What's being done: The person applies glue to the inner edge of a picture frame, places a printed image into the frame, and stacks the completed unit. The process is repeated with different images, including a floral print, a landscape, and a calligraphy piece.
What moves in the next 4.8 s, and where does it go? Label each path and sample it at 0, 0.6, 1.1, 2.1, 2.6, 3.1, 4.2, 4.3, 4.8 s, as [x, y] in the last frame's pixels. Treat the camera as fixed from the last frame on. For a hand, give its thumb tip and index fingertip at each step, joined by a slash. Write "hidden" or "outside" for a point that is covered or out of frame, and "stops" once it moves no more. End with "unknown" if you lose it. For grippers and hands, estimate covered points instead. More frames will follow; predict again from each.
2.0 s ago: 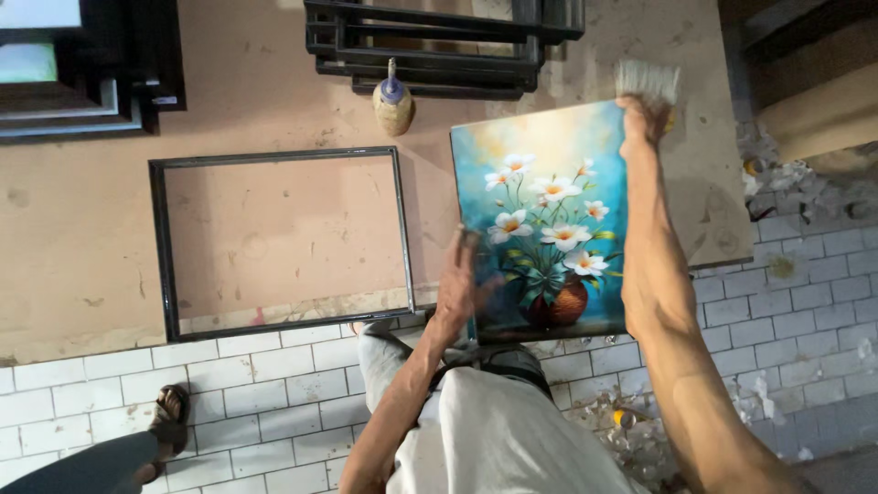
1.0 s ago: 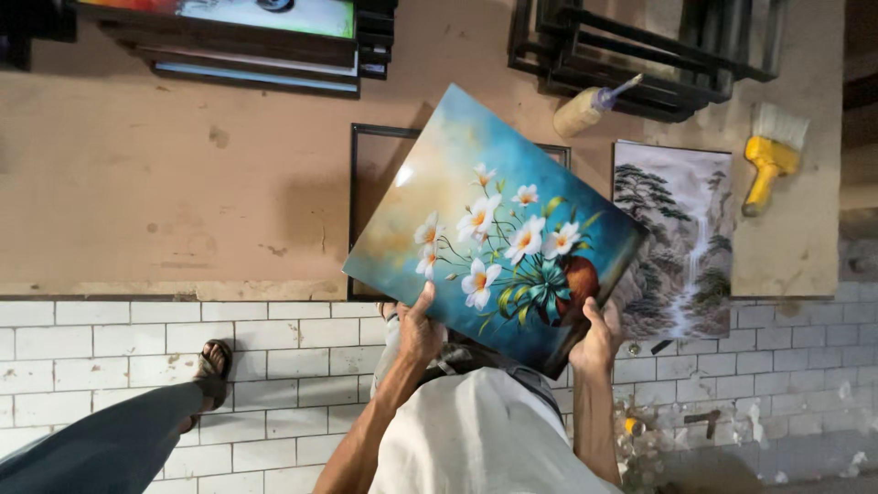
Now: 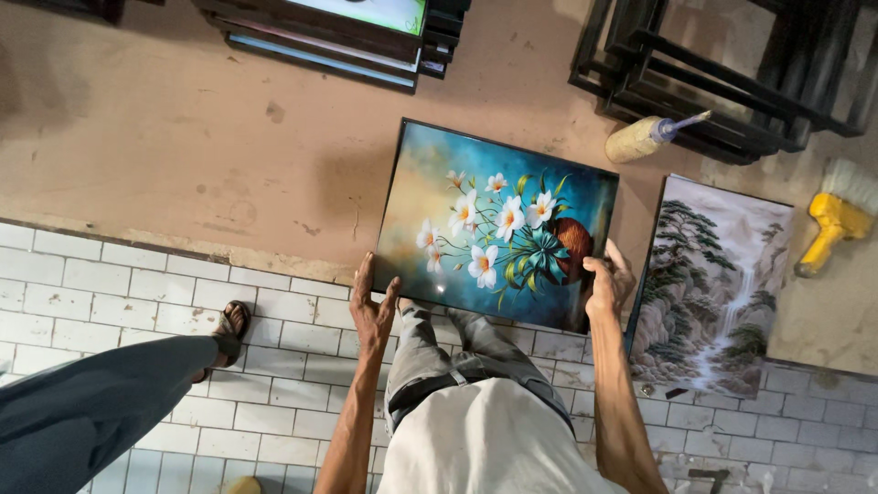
white flower print on teal background: [495, 226] [476, 222] [428, 253] [412, 268] [405, 274] [409, 276] [326, 218] [284, 190] [228, 28]
thin black picture frame: [495, 225] [477, 224] [430, 251] [418, 264] [412, 268] [410, 268] [344, 204] [307, 177] [249, 27]
left hand: [397, 278]/[372, 255] [379, 283]/[349, 253] [315, 305]/[303, 287] [354, 341]/[333, 276] [355, 343]/[329, 281] [312, 314]/[282, 293] [248, 331]/[230, 304] [215, 294]/[218, 274] [240, 189]/[236, 184]
right hand: [587, 261]/[603, 237] [562, 259]/[587, 235] [529, 341]/[543, 325] [518, 237]/[528, 193] [505, 233]/[527, 186] [491, 362]/[519, 361] [494, 292]/[520, 260] [483, 232]/[505, 188] outside

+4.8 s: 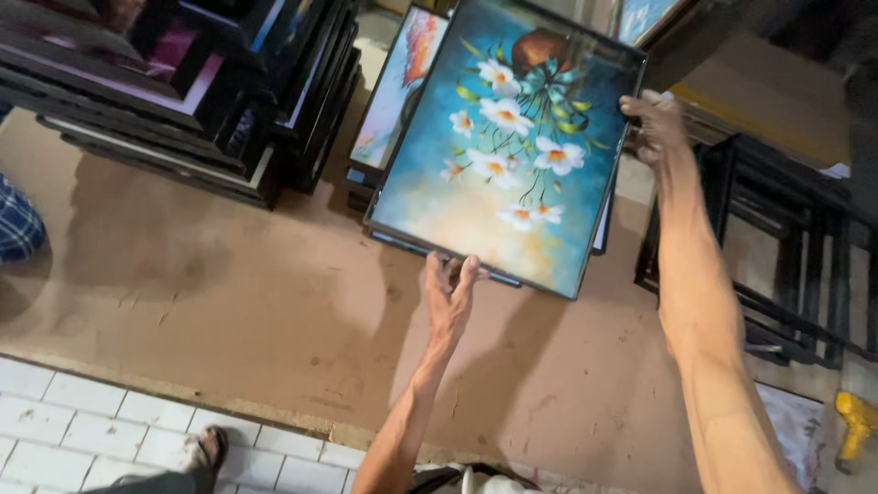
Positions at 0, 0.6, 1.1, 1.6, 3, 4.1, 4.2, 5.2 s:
white flower print on teal background: [508, 141] [503, 164] [490, 175] [476, 169] [445, 353] stops
thin black picture frame: [508, 141] [500, 163] [488, 176] [474, 169] [447, 262] stops
thin black picture frame: hidden [776, 268] [776, 268] [776, 268] [776, 268] [600, 410] [571, 434] [535, 449]
glue squeeze bottle with purple nozzle: [714, 383] [714, 383] [714, 383] [714, 383] [714, 383] outside outside outside
left hand: [473, 258]/[459, 254] [456, 246]/[432, 237] [427, 236]/[407, 240] [428, 240]/[407, 240] [519, 363]/[515, 353] [482, 457]/[496, 450] [459, 480]/[473, 469] outside/[425, 458]
right hand: [617, 97]/[616, 91] [699, 357]/[700, 345] [655, 450]/[659, 439] [633, 433]/[635, 422] [653, 419]/[608, 380] outside outside outside/[504, 456]

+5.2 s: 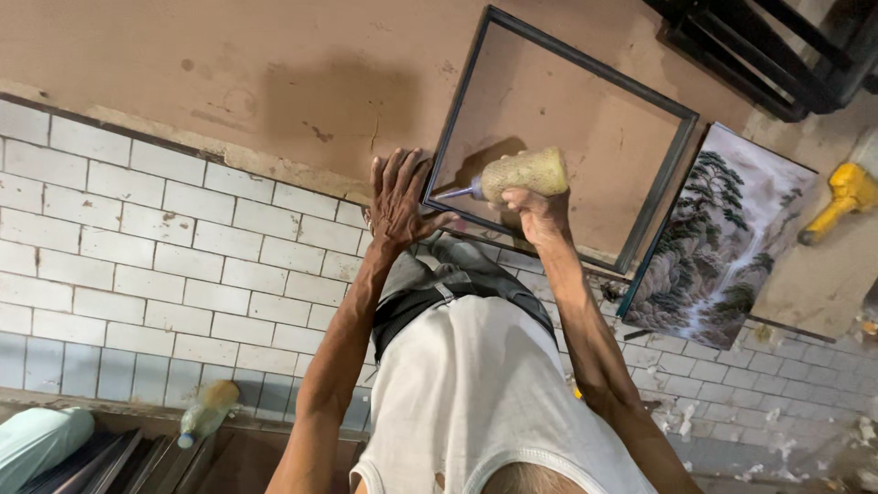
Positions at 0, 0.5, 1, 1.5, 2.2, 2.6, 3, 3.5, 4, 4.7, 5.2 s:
thin black picture frame: [562, 141] [558, 138] [559, 136] [558, 132] [559, 142] [546, 167] [546, 181] [535, 179] [530, 184] [533, 187] [523, 182]
glue squeeze bottle with purple nozzle: [519, 177] [505, 175] [534, 110] outside [630, 78] [731, 166] [664, 172] [594, 294] [589, 323] [619, 246] [605, 288]
left hand: [460, 217]/[428, 157] [460, 212]/[423, 151] [457, 209]/[419, 151] [456, 209]/[431, 154] [453, 218]/[427, 156] [444, 228]/[419, 167] [447, 242]/[420, 181] [446, 250]/[415, 190] [442, 258]/[412, 195] stops
right hand: [510, 196]/[522, 155] [496, 196]/[508, 158] [524, 132]/[531, 111] [560, 12]/[570, 4] [589, 86]/[632, 57] [693, 155]/[724, 149] [642, 176]/[674, 145] [574, 298]/[601, 269] [572, 327]/[597, 297] [593, 248]/[619, 215] [582, 302]/[608, 270]

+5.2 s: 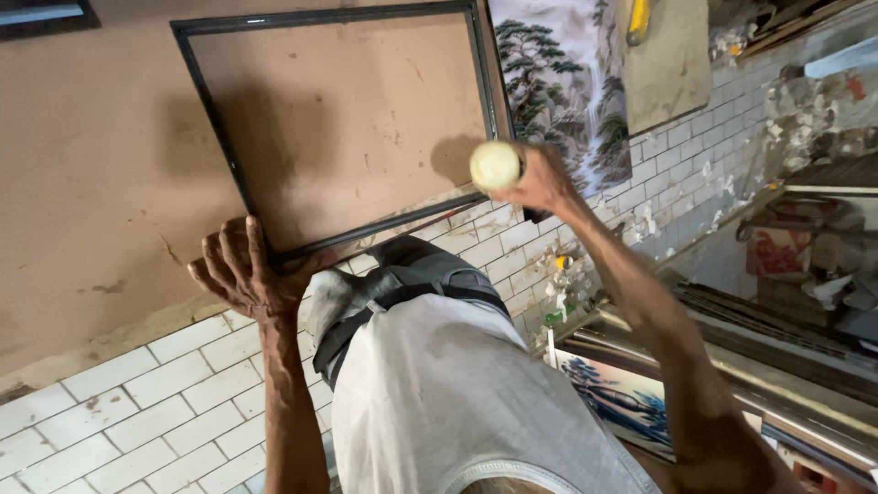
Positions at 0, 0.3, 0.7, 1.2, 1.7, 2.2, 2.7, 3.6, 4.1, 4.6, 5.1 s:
thin black picture frame: [343, 123] [357, 107] [349, 113] [352, 127] [349, 131] [363, 137] stops
glue squeeze bottle with purple nozzle: [495, 166] [420, 154] [248, 198] [498, 152] [546, 99] [670, 72] [667, 81] stops
waterfall landscape print: [562, 93] [562, 93] [562, 93] [562, 93] [562, 93] [562, 93] [562, 93] [561, 100] [555, 106] stops
left hand: [331, 249]/[251, 217] [331, 245]/[248, 214] [321, 240]/[239, 211] [327, 249]/[243, 218] [315, 252]/[237, 227] [408, 221]/[399, 202] [496, 224]/[501, 208] [505, 195]/[495, 207] [494, 195]/[488, 204] [481, 205]/[474, 208] [494, 205]/[468, 206]
right hand: [489, 191]/[490, 146] [423, 185]/[412, 136] [251, 235]/[240, 186] [493, 167]/[494, 153] [562, 80]/[537, 89] [690, 56]/[638, 39] [661, 76]/[644, 63] outside outside outside outside

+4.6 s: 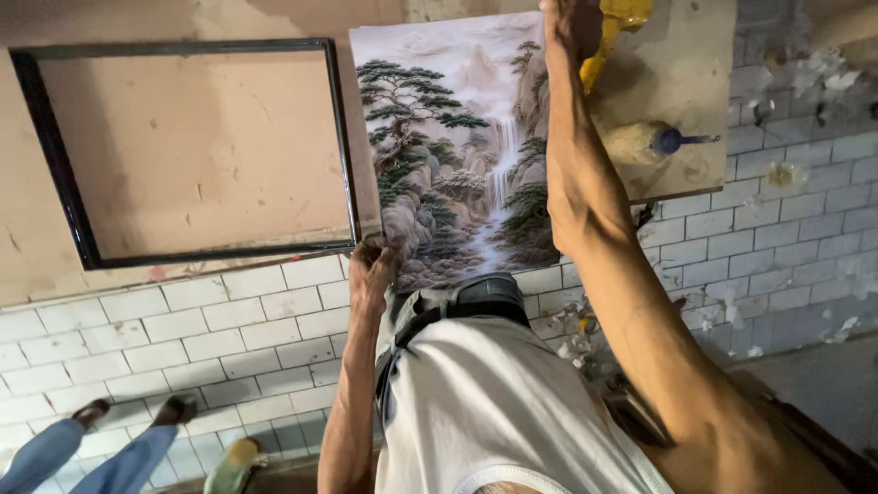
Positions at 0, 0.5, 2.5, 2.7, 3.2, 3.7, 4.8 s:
waterfall landscape print: [460, 151] [457, 149] [267, 160] [116, 211] [177, 237] [225, 166] [210, 165]
left hand: [395, 245]/[392, 246] [414, 248]/[379, 243] [226, 276]/[240, 257] [134, 313]/[151, 290] [207, 304]/[213, 296] [130, 252]/[115, 236] [145, 247]/[99, 231]
right hand: outside outside outside [424, 169]/[425, 151] [324, 222]/[333, 193] [380, 165]/[396, 132] [349, 153]/[363, 117]

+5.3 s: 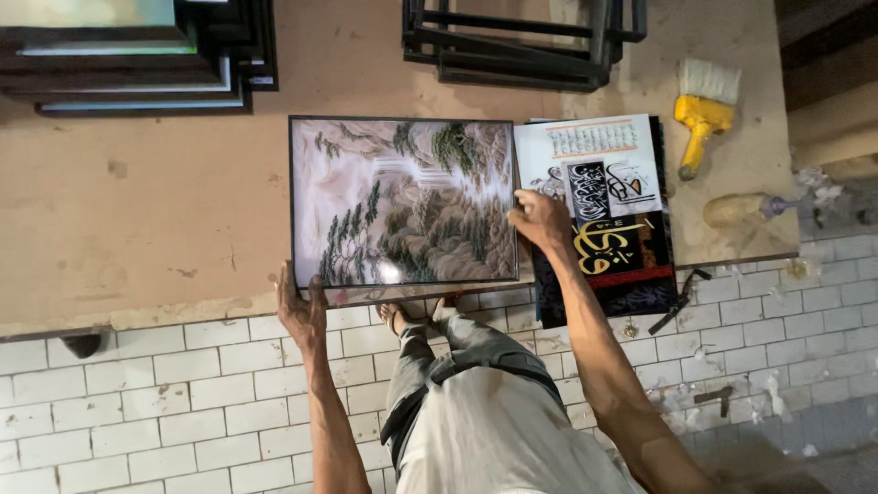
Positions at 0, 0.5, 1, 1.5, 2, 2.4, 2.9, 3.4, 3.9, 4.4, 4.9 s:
thin black picture frame: [403, 200] [390, 206] [350, 177] [378, 194] [366, 214] [364, 219] [369, 244] [283, 178] outside outside outside
waterfall landscape print: [403, 200] [392, 205] [352, 174] [381, 192] [375, 215] [374, 218] [376, 242] [307, 175] outside outside outside
left hand: [316, 270]/[284, 255] [340, 284]/[292, 252] [314, 279]/[263, 244] [295, 249]/[235, 214] [309, 178]/[262, 109] [296, 226]/[243, 206] [253, 249]/[258, 242] [128, 246]/[111, 215] outside outside outside
right hand: [501, 207]/[512, 182] [459, 167]/[477, 103] [406, 140]/[401, 93] [420, 171]/[450, 113] [453, 258]/[498, 216] [450, 259]/[489, 236] [463, 273]/[474, 269] [430, 238]/[449, 199] outside outside outside

